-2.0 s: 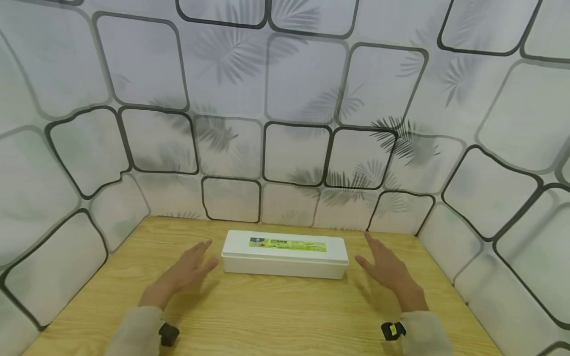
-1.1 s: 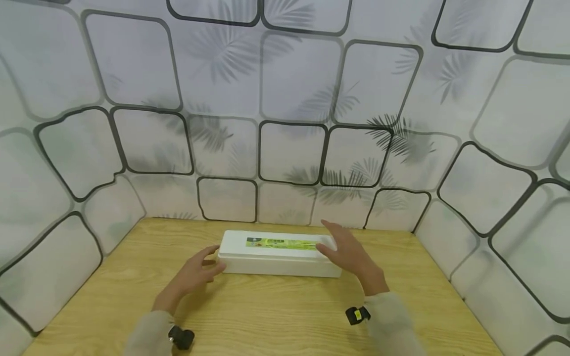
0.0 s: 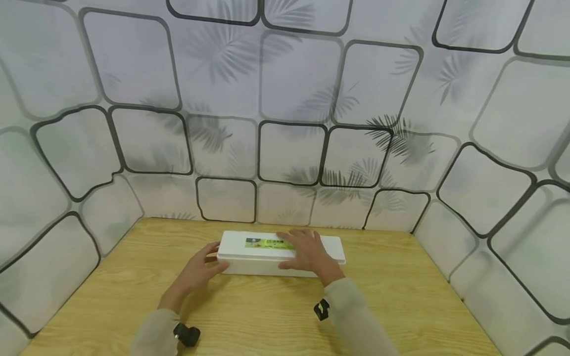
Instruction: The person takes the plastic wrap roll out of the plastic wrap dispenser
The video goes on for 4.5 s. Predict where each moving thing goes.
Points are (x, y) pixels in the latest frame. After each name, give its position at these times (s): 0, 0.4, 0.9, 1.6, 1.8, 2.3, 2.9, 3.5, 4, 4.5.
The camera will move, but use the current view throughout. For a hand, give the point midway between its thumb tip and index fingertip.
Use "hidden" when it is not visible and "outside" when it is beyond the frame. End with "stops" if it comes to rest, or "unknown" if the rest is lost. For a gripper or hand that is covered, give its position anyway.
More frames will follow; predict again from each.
white dispenser lid with green label: (281, 246) (282, 245) (282, 241) (291, 243) (296, 244) (308, 245) (325, 248) (333, 252) (338, 250) (348, 250)
right hand: (277, 249) (274, 250) (275, 245) (283, 246) (288, 248) (300, 248) (316, 249) (324, 254) (328, 251) (338, 248)

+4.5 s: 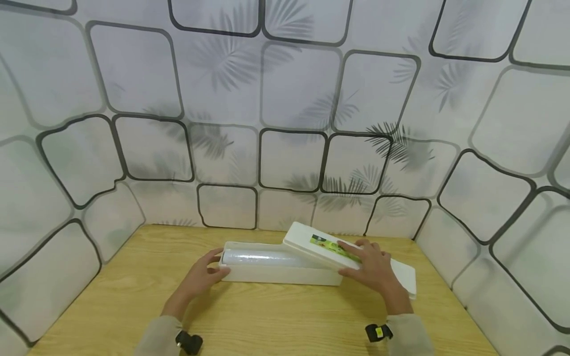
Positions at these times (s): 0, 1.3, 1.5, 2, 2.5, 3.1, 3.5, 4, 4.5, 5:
white dispenser lid with green label: (349, 256) (381, 256) (388, 259) (403, 263) (414, 267) (421, 274) (422, 278) (421, 283) stops
right hand: (339, 255) (369, 253) (374, 253) (388, 255) (399, 258) (404, 263) (402, 265) (402, 269) (405, 271) (406, 273)

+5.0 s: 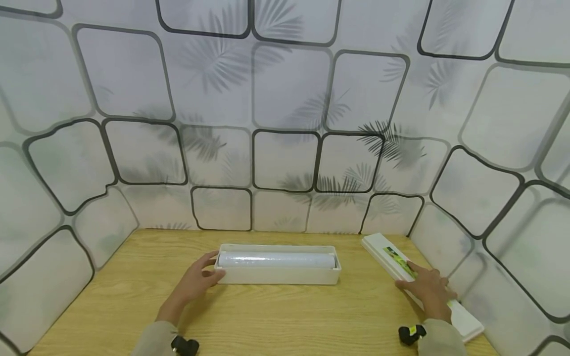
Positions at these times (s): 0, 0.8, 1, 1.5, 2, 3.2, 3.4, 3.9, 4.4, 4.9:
right hand: (401, 270) (394, 262) (389, 260) (373, 264) (361, 263) (331, 258) (324, 255) (310, 253) (308, 255) (305, 260)

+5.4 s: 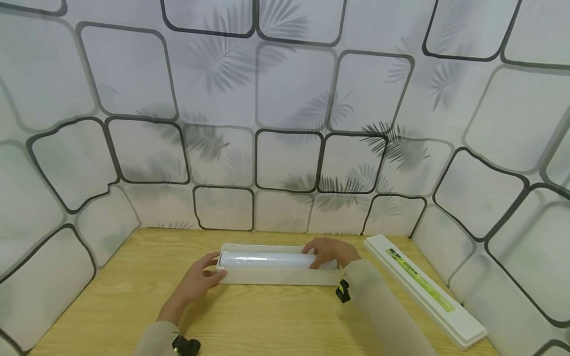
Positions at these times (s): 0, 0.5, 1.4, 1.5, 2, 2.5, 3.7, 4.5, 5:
plastic wrap roll: (279, 260) (279, 260) (278, 258) (278, 257) (279, 256) (285, 249) (301, 249) (310, 253) (313, 255)
right hand: (306, 262) (304, 261) (301, 254) (300, 254) (301, 251) (308, 248) (325, 251) (333, 257) (335, 259)

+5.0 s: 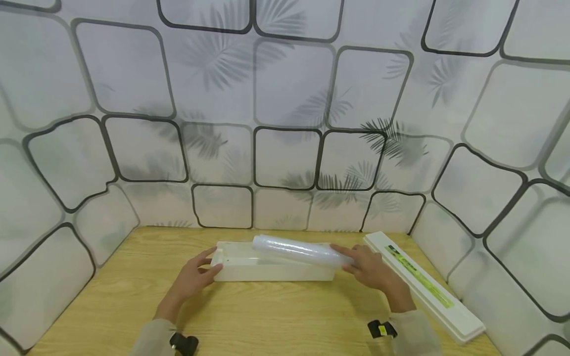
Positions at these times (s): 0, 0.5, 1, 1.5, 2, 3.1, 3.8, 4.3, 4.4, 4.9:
plastic wrap roll: (312, 252) (319, 248) (331, 247) (342, 244) (350, 244) (360, 245) (361, 253) (356, 257) stops
right hand: (334, 256) (343, 253) (354, 253) (364, 252) (372, 252) (381, 255) (380, 260) (375, 263) stops

